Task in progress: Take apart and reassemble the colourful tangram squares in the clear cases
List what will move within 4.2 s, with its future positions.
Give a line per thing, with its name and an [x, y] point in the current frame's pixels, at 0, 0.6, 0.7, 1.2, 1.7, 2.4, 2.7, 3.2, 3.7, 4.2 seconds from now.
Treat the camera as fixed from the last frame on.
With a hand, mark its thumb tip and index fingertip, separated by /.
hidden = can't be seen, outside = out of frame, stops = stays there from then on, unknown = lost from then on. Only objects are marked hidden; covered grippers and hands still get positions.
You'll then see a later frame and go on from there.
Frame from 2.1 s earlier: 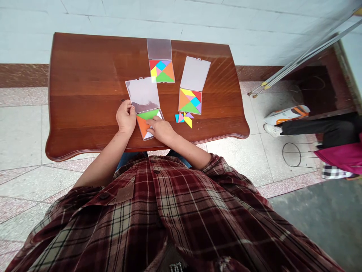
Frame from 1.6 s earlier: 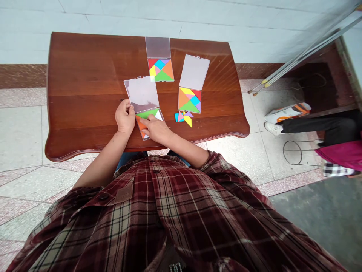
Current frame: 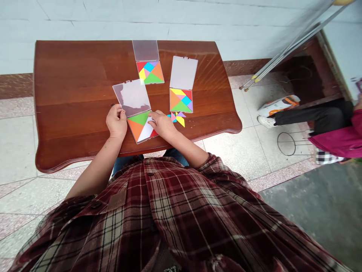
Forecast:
yellow parallelogram tangram piece: [180, 120] [180, 119] [180, 119] [178, 118] [177, 120] [176, 120] [156, 118] [153, 120] stops
right hand: [152, 121]/[148, 117] [179, 123]/[180, 118] [179, 123]/[181, 117] [179, 123]/[181, 119] [178, 124]/[183, 121] [179, 123]/[180, 124] [161, 121]/[161, 123] [155, 127]/[154, 125] [157, 124]/[157, 121] [152, 129]/[154, 120]

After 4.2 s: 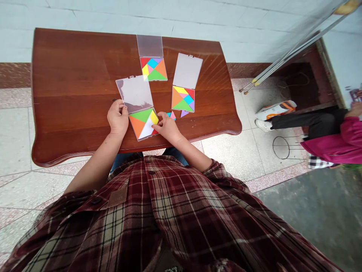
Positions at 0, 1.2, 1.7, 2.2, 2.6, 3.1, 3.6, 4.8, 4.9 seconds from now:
blue square tangram piece: [170, 116] [170, 116] [170, 116] [168, 117] [173, 131] [173, 138] [163, 132] [149, 129] [149, 129]
right hand: [153, 127]/[155, 117] [153, 123]/[151, 117] [180, 109]/[178, 107] [171, 122]/[168, 112] [171, 117]/[170, 117] [176, 144]/[172, 133] [166, 136]/[161, 129] [159, 120]/[152, 120] [171, 111]/[164, 109]

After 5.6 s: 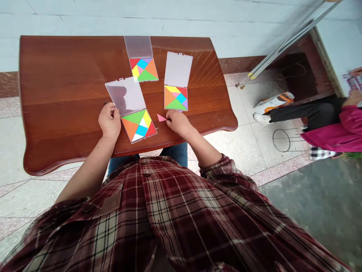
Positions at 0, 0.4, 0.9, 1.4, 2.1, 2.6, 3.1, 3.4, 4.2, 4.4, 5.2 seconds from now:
small pink triangle tangram piece: [162, 118] [159, 117] [161, 117] [144, 122] stops
small purple triangle tangram piece: [178, 113] [178, 113] [178, 113] [178, 113] [178, 113] [178, 112] [178, 111] [180, 117] [178, 122] [179, 121] [180, 124]
right hand: [169, 120]/[166, 120] [160, 121]/[160, 117] [161, 121]/[161, 117] [147, 123]/[147, 117] [151, 123]/[147, 121] [162, 115]/[159, 111] [176, 114]/[181, 112] [180, 119]/[180, 115] [179, 126]/[178, 122] [180, 126]/[176, 118] [185, 128]/[180, 124]

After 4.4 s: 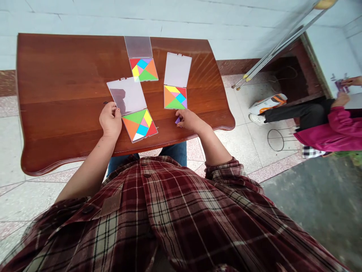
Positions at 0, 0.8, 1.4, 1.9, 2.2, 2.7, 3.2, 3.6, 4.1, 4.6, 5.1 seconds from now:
small purple triangle tangram piece: [178, 120] [180, 124] [177, 125] [172, 123] [158, 124] [155, 123] [138, 138] stops
right hand: [179, 125]/[175, 117] [184, 127]/[179, 123] [181, 126]/[176, 124] [174, 125]/[170, 121] [162, 126]/[158, 123] [160, 125]/[154, 123] [144, 137]/[139, 138] [142, 137]/[138, 136] [141, 137]/[139, 136] [139, 137]/[139, 137] [150, 134]/[147, 136]

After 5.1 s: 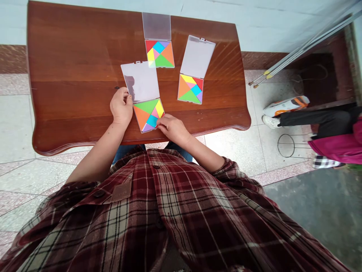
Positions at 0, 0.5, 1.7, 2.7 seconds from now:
right hand: [160, 125]/[157, 126] [157, 130]/[153, 129] [152, 137]/[149, 128] [155, 134]/[154, 121]

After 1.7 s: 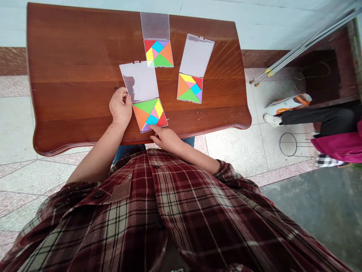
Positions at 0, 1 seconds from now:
right hand: [152, 137]/[148, 128] [154, 134]/[153, 120]

